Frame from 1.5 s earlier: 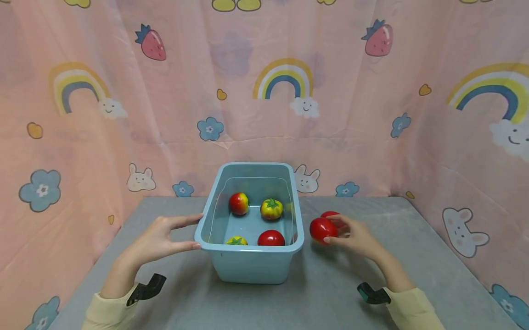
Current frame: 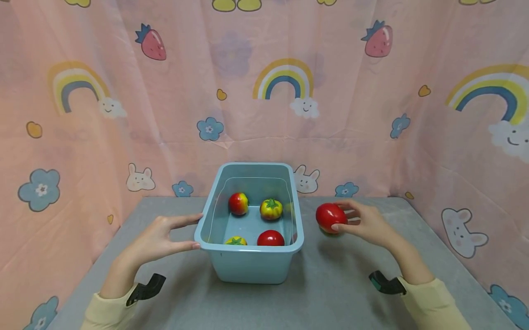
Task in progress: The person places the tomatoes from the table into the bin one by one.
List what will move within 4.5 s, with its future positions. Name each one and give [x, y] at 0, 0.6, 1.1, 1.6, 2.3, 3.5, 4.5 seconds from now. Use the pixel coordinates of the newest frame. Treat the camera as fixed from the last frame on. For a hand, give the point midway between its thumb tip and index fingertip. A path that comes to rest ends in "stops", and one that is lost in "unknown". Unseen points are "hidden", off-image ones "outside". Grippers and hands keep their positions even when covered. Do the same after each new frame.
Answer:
red tomato: [331, 218] [327, 212] [320, 202] [311, 196] [299, 189] [273, 179] [239, 221]
right hand: [341, 215] [336, 209] [329, 200] [321, 195] [309, 188] [282, 176] [265, 176]

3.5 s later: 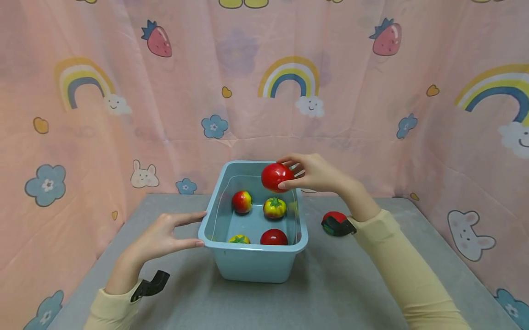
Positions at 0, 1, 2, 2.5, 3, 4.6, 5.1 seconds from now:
red tomato: [278, 178] [244, 220] stops
right hand: [286, 175] [269, 175] [303, 182] [317, 188] [330, 195] [346, 213] [339, 216]

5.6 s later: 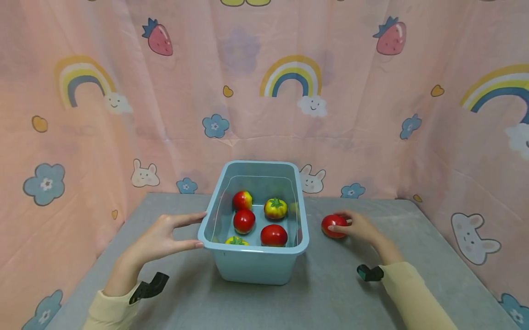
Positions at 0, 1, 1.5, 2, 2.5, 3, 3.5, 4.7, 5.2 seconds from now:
red tomato: [335, 226] [338, 225] [338, 222] [339, 217] [341, 212] [338, 208] [332, 203] [310, 181] [296, 177]
right hand: [339, 220] [343, 219] [343, 215] [344, 211] [346, 207] [343, 202] [337, 198] [316, 177] [302, 173]

